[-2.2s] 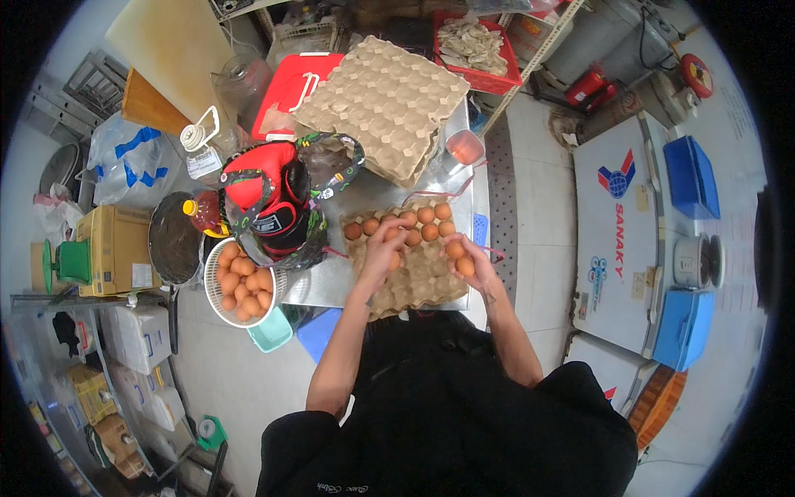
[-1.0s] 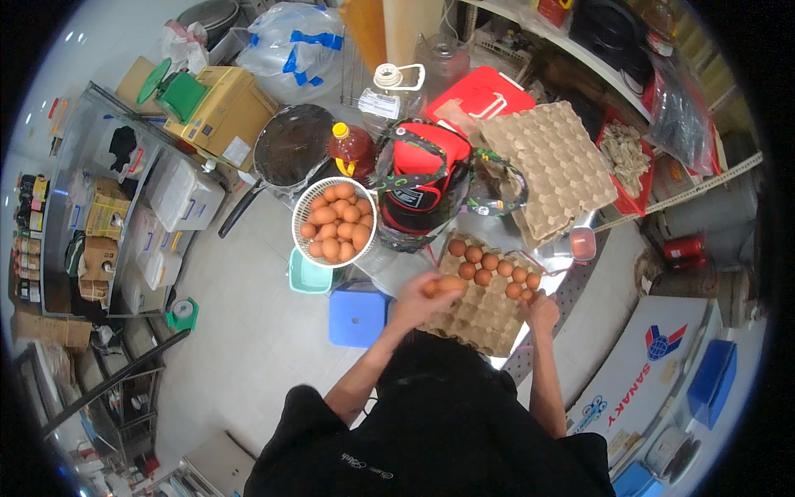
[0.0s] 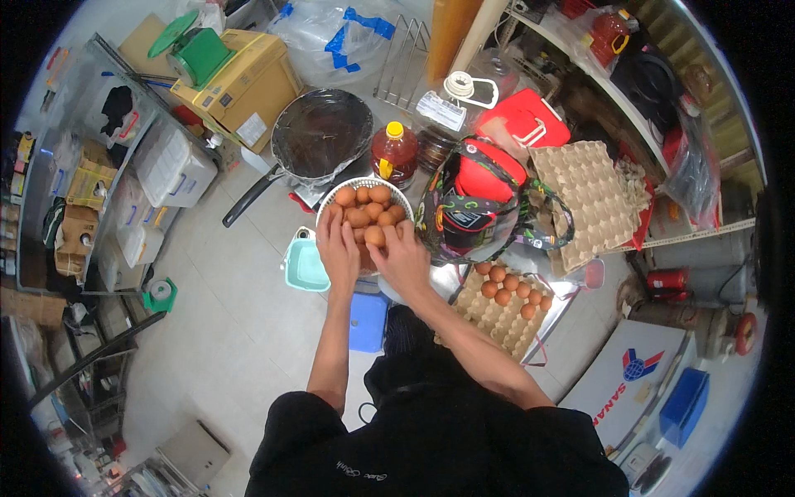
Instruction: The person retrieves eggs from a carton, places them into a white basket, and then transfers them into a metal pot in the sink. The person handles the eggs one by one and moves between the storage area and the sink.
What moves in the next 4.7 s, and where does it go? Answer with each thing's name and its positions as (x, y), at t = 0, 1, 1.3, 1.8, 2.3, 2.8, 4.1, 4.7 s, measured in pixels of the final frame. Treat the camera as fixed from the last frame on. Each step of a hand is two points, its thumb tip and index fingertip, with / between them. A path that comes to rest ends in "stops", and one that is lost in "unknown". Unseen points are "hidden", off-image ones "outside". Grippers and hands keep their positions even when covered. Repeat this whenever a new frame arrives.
pair of brown eggs: (376, 236) (384, 203) hidden hidden hidden hidden hidden hidden
brown egg: (488, 290) (488, 290) (488, 290) (488, 290) (481, 284) (465, 299) (338, 226) hidden
left hand: (347, 225)/(339, 210) (382, 248)/(363, 225) (365, 243)/(340, 223) (362, 257)/(354, 239) (477, 295)/(488, 283) (461, 308)/(459, 288) (337, 237)/(329, 221) (337, 230)/(323, 209)
right hand: (373, 247)/(388, 235) (380, 211)/(387, 202) (354, 206)/(360, 198) (435, 324)/(436, 317) (513, 310)/(528, 308) (489, 298)/(500, 306) (347, 244)/(355, 222) (376, 268)/(381, 231)

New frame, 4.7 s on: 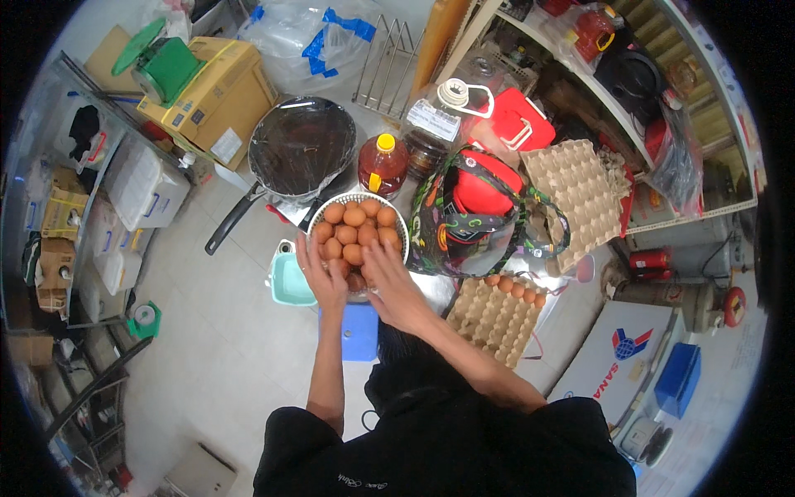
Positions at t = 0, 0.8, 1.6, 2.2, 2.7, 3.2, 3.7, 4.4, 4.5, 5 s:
white plastic basket: (358, 240) (346, 246) (341, 264) (350, 258) (331, 283) (339, 410) outside outside outside outside
stack of empty cardboard egg trays: (575, 201) (575, 201) (575, 201) (585, 188) (650, 225) (646, 277) (308, 428) outside outside outside
left hand: (331, 255)/(314, 234) (306, 263)/(324, 254) (305, 283)/(314, 267) (313, 279)/(320, 263) (300, 321)/(306, 297) (332, 457)/(327, 426) outside outside outside outside
right hand: (375, 290)/(377, 253) (484, 309)/(481, 317) (574, 237)/(563, 242) (584, 237)/(578, 233) (644, 276)/(640, 267) (650, 334)/(642, 315) (363, 439)/(354, 409) outside outside outside

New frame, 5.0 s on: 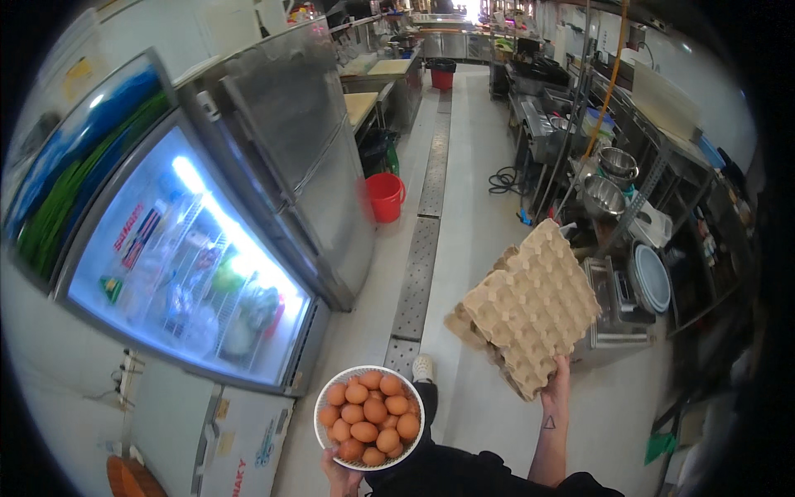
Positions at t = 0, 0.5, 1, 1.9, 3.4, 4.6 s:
white plastic basket: (369, 417) (392, 235) (400, 160) (352, 112) (347, 107) (347, 107)
stack of empty cardboard egg trays: (530, 307) (505, 199) (436, 113) (413, 116) (419, 102) (385, 133)
green trash bin with black liner: (379, 152) (379, 152) (379, 152) (379, 152) (393, 172) (406, 173)
left hand: (335, 449)/(345, 423) (361, 254)/(368, 250) (385, 171)/(385, 179) (349, 118)/(345, 124) (389, 168)/(394, 172) (417, 162)/(416, 172)
right hand: (556, 356)/(557, 343) (527, 225)/(527, 226) (456, 125)/(453, 131) (430, 116)/(427, 123) (436, 92)/(439, 100) (386, 134)/(389, 137)

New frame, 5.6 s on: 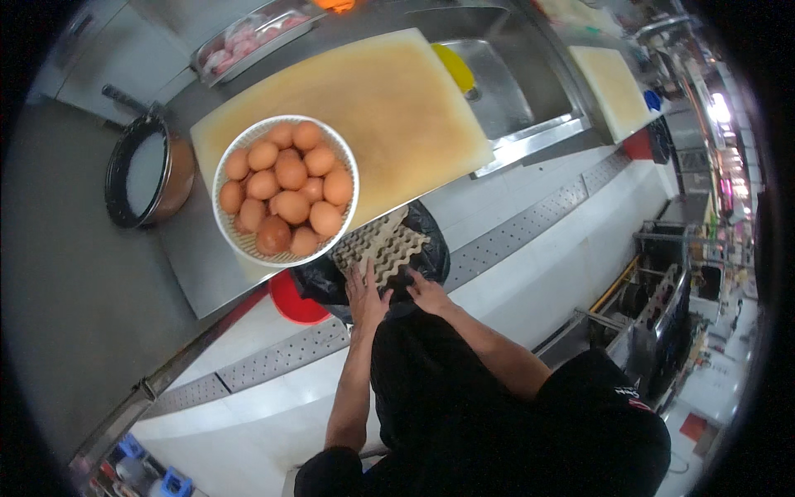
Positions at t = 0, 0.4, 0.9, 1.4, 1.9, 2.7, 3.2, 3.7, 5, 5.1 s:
left hand: (389, 293)/(366, 258) (367, 260)/(355, 232) (343, 270)/(329, 265) (447, 340)/(434, 338) (514, 288)/(497, 291) (612, 226)/(606, 214) (637, 237)/(631, 235) (646, 240)/(643, 235) (638, 250)/(642, 246) (638, 250)/(641, 246)
right hand: (409, 291)/(412, 269) (498, 379)/(502, 377) (426, 433)/(425, 432) (504, 389)/(499, 389) (533, 350)/(525, 358) (622, 268)/(615, 272) (639, 240)/(635, 242) (647, 243)/(644, 242) (634, 313)/(634, 318) (634, 313)/(634, 318)

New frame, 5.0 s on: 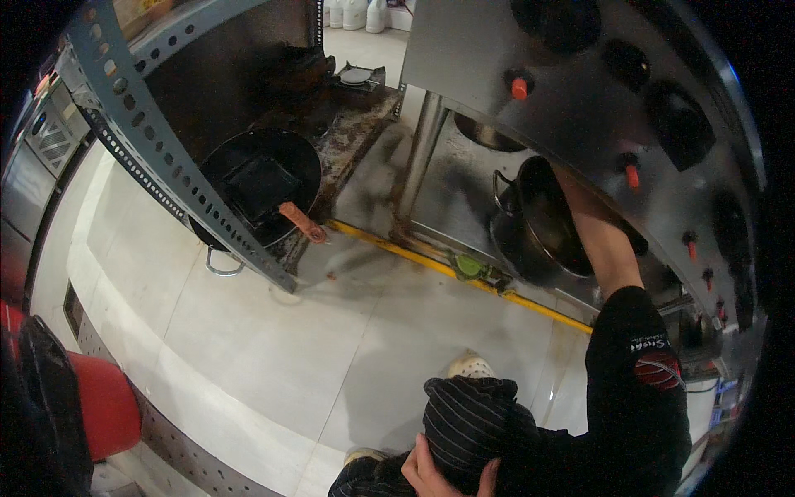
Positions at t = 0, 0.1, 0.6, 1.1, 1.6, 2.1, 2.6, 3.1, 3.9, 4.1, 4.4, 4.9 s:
metal pot with two handles: (489, 129) (494, 129) (519, 178) (615, 291) hidden hidden hidden hidden hidden hidden hidden hidden
left hand: (489, 462)/(421, 436) (488, 462)/(420, 435) (485, 461)/(422, 428) (466, 495)/(452, 487) unknown
right hand: (517, 160)/(519, 148) (528, 168)/(529, 155) (571, 235)/(568, 220) (648, 389)/(649, 382) unknown

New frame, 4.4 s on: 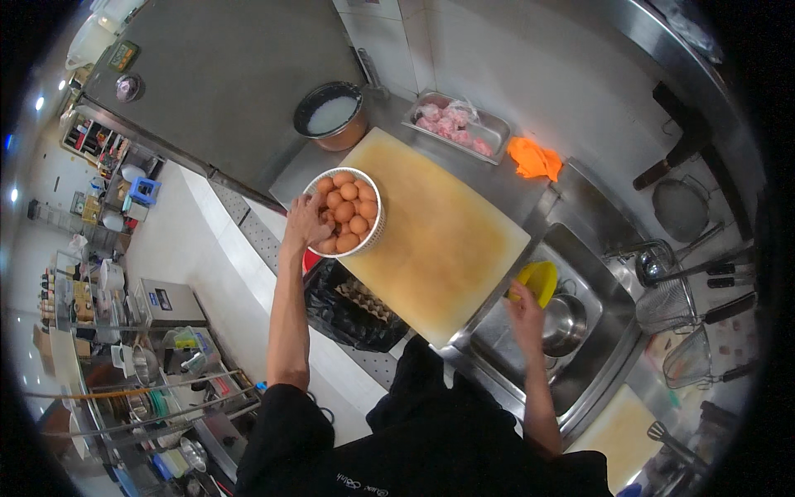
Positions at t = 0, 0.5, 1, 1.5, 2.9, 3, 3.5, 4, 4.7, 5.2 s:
handful of brown eggs: (325, 220) (313, 220) (309, 221) (285, 234) (517, 341) (532, 347) (532, 347) (532, 347) (532, 347) hidden
handful of brown eggs: (365, 211) (359, 205) (349, 211) (380, 213) (545, 338) (552, 344) hidden hidden (539, 351) hidden
handful of brown eggs: hidden hidden hidden hidden hidden hidden (315, 214) (312, 205) (343, 323) (533, 343)
handful of brown eggs: hidden hidden hidden hidden hidden hidden (333, 199) (340, 197) (406, 264) (561, 350)
left hand: (330, 220)/(324, 191) (338, 232)/(328, 216) (322, 217)/(308, 215) (286, 227)/(295, 228) (548, 359)/(546, 346) (539, 382)/(544, 366) (335, 230)/(329, 206) (319, 204)/(313, 194) (333, 299)/(352, 298) (548, 343)/(554, 335)
right hand: (506, 304)/(514, 285) (350, 232)/(348, 207) (347, 235)/(353, 215) (389, 187)/(370, 210) (546, 351)/(553, 347) (546, 343)/(552, 337) (345, 221)/(335, 200) (348, 201)/(348, 188) (404, 272)/(412, 261) (555, 351)/(563, 342)

